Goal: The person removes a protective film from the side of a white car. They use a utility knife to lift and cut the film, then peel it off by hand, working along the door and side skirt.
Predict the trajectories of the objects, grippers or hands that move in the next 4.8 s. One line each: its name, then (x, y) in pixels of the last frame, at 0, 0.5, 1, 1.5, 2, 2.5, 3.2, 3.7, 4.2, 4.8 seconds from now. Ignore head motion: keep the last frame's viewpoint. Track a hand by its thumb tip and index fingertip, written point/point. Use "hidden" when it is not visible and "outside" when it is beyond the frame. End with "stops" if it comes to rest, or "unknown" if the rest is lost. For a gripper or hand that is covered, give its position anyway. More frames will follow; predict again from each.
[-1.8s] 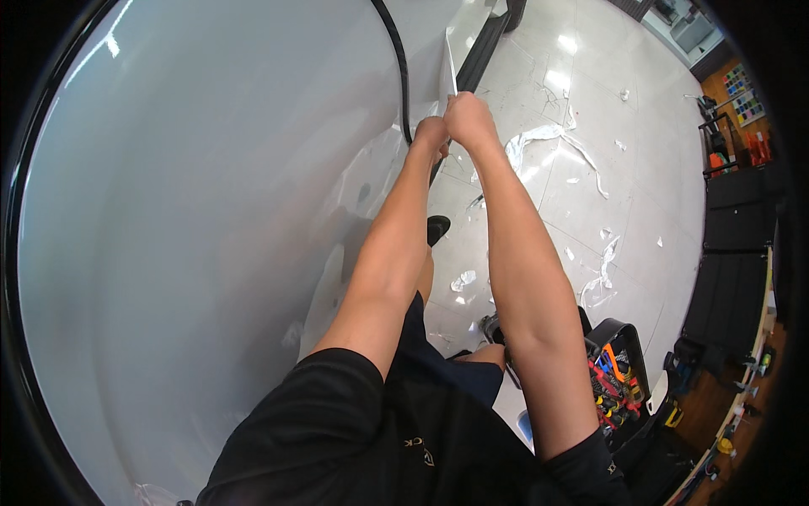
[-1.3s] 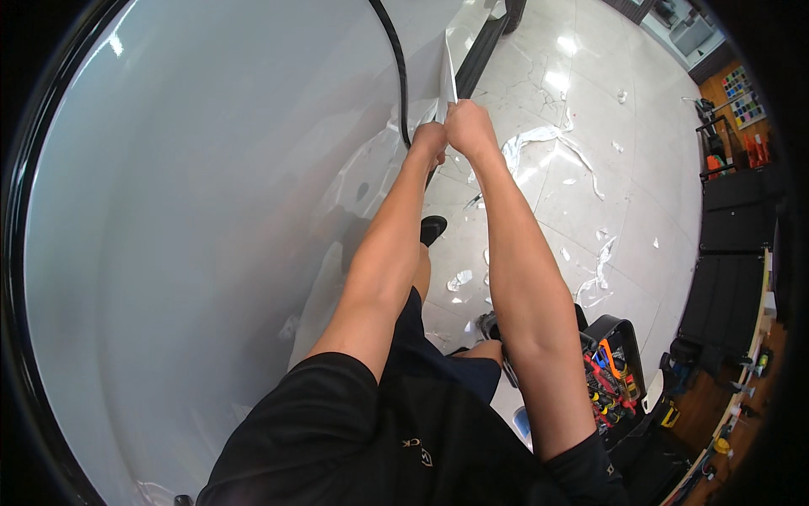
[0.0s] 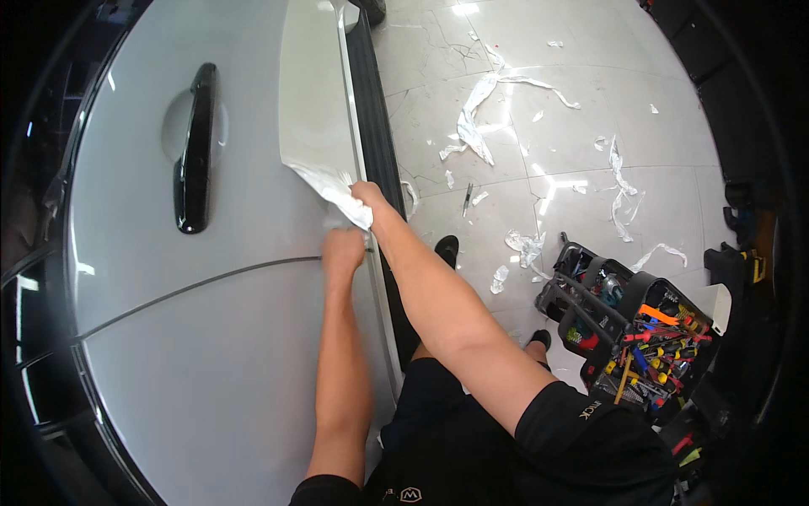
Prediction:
white protective film: (331, 187) (329, 185) (333, 185) (333, 195) (341, 202) (335, 204) (325, 203) (328, 199) (333, 188) (338, 174)
left hand: (356, 223)/(350, 232) (315, 184)/(306, 187) (325, 194)/(319, 197) (331, 206)/(325, 214) (340, 201)/(341, 214) (332, 183)/(346, 194) (321, 180)/(328, 190) (330, 181)/(336, 197) (336, 164)/(343, 182) (340, 148)/(346, 169)
right hand: (346, 187)/(344, 195) (327, 177)/(333, 197) (346, 185)/(356, 208) (346, 187)/(370, 202) (348, 192)/(375, 191) (340, 180)/(366, 183) (327, 187)/(350, 202) (337, 192)/(351, 206) (341, 187)/(356, 199) (344, 177)/(356, 187)

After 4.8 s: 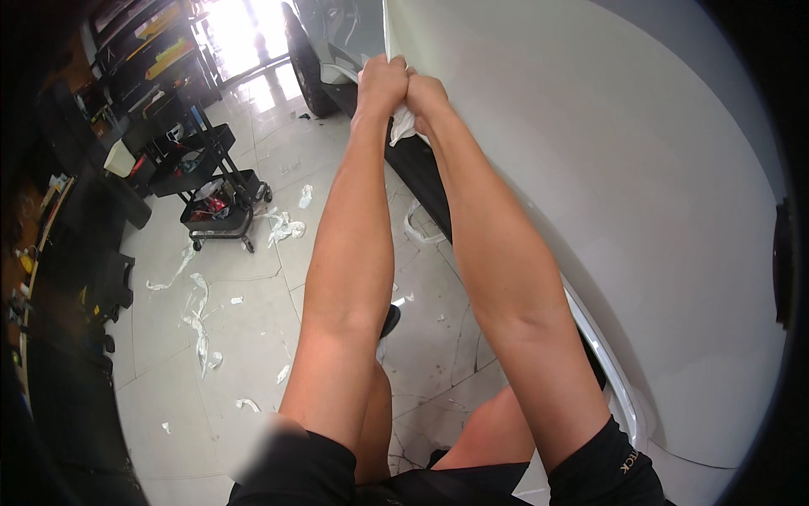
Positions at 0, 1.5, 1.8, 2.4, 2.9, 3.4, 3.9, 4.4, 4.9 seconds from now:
white protective film: (392, 46) (406, 30) (407, 29) (402, 34) (404, 43) (405, 49) (410, 61) (409, 52) (403, 56)
left hand: (403, 56)/(396, 64) (381, 51)/(426, 55) (377, 38)/(407, 13) (414, 51)/(406, 47) (418, 60)/(408, 57) (421, 69)/(410, 70) (426, 89)/(416, 86) (423, 69)/(414, 66) (418, 82)/(431, 90)
right hand: (401, 67)/(394, 81) (406, 66)/(415, 72) (407, 55)/(412, 66) (411, 80)/(410, 62) (418, 96)/(414, 73) (418, 106)/(414, 86) (419, 128)/(418, 105) (404, 116)/(406, 105) (419, 116)/(417, 139)

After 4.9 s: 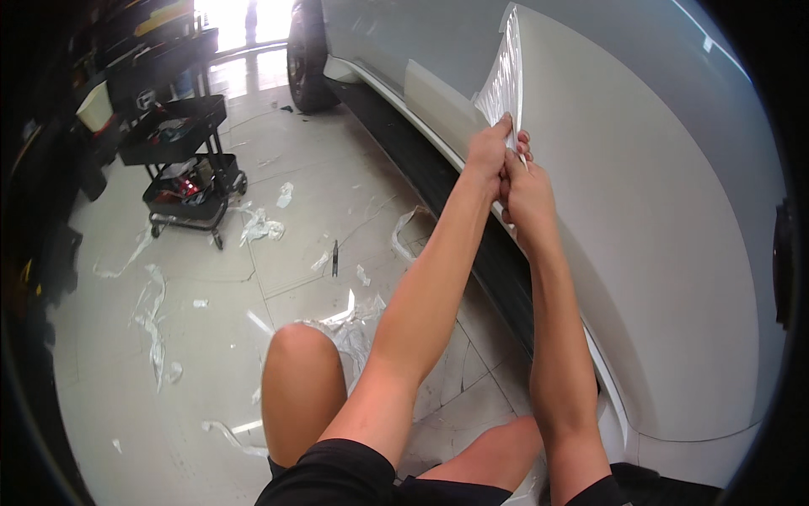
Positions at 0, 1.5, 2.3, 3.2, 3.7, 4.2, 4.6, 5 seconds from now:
white protective film: (504, 89) (475, 98) (522, 74) (509, 73) (511, 89) (517, 83) (522, 89) (517, 98)
left hand: (505, 116)/(514, 128) (513, 55)/(512, 67) (495, 79)/(491, 82) (487, 100)/(484, 97) (473, 129)/(475, 121) (483, 108)/(469, 99) (514, 74)/(498, 112) (492, 101)/(480, 122)
right hand: (509, 151)/(496, 170) (435, 128)/(421, 152) (437, 159)/(440, 171) (524, 62)/(517, 93) (518, 87)/(510, 116) (521, 93)/(511, 117) (522, 81)/(510, 105) (526, 80)/(519, 110)

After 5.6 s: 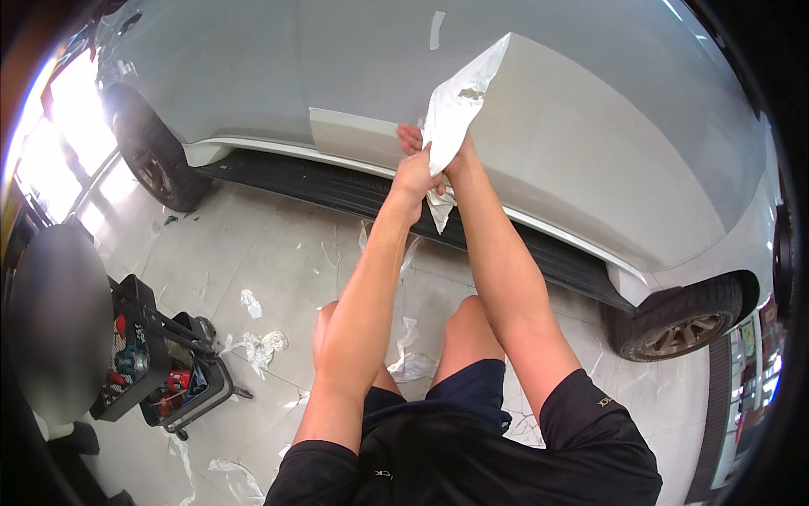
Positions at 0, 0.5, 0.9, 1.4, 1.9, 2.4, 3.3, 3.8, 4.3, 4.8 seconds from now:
white protective film: (455, 111) (461, 108) (460, 114) (467, 111) (449, 135) (441, 145) (486, 79) (485, 88) (482, 106) (499, 105)
left hand: (435, 146)/(447, 161) (439, 154)/(452, 176) (446, 169)/(453, 189) (457, 154)/(437, 160) (508, 55)/(481, 62) (488, 73)/(475, 80) (486, 97)/(473, 99) (475, 119)/(468, 116) (519, 84)/(476, 89) (511, 79)/(503, 78)
right hand: (446, 109)/(415, 122) (434, 108)/(436, 125) (440, 126)/(440, 137) (449, 131)/(444, 138) (435, 127)/(425, 132) (441, 131)/(430, 139) (506, 62)/(502, 92) (505, 89)/(496, 116) (504, 90)/(492, 112) (497, 99)/(493, 110)

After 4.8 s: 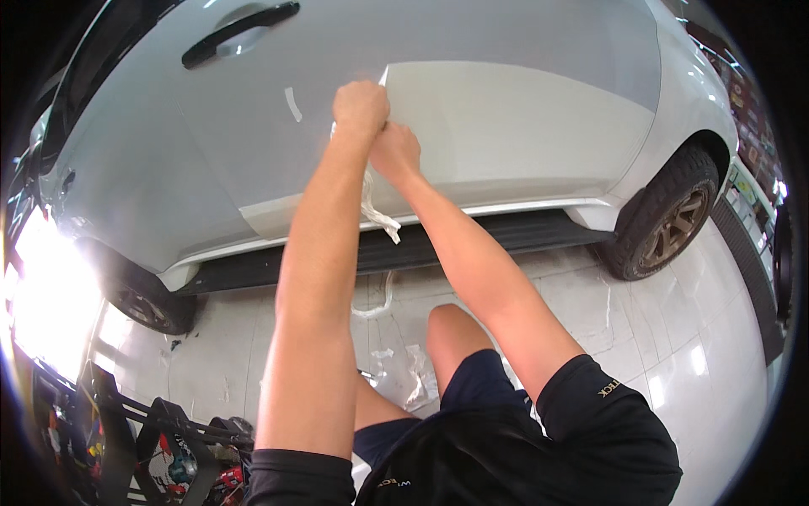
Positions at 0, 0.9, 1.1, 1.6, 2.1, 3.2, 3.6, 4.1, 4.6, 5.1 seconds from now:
white protective film: (375, 133) (382, 104) (382, 103) (370, 114) (375, 117) (347, 129) (349, 129) (353, 127) (354, 123) (368, 115)
left hand: (373, 106)/(369, 108) (386, 125)/(378, 133) (383, 121)/(380, 126) (381, 138)/(378, 141) (385, 143)/(375, 146) (411, 94)/(398, 105) (414, 109)/(401, 118) (420, 111)/(406, 121) (414, 118)/(401, 124) (408, 131)/(398, 137)
right hand: (370, 131)/(373, 140) (399, 103)/(405, 120) (379, 84)/(396, 110) (391, 100)/(400, 129) (395, 106)/(398, 135) (388, 117)/(390, 131) (380, 135)/(386, 144) (429, 73)/(437, 102) (425, 80)/(429, 104) (430, 95)/(435, 126)

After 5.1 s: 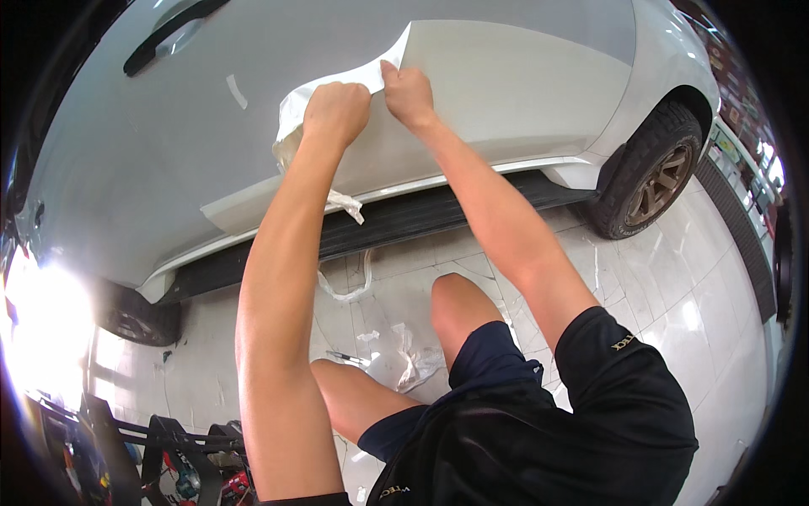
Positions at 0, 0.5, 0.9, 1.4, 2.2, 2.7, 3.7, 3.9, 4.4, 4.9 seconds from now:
white protective film: (316, 91) (358, 93) (310, 93) (311, 93) (318, 91) (333, 83) (332, 79) (314, 94) (335, 90) (338, 89)
left hand: (360, 101)/(350, 110) (419, 44)/(377, 55) (398, 37)/(375, 49) (397, 56)/(375, 67) (394, 63)/(377, 69) (387, 74)/(371, 79) (453, 36)/(418, 38) (434, 36)/(413, 40) (443, 54)/(427, 65) (452, 62)/(435, 70)
right hand: (381, 61)/(391, 93) (375, 71)/(372, 95) (370, 79)/(371, 91) (363, 90)/(362, 101) (402, 33)/(405, 53) (412, 49)/(409, 71) (412, 59)/(405, 73) (403, 62)/(402, 76) (408, 74)/(409, 90) (460, 56)/(455, 73)

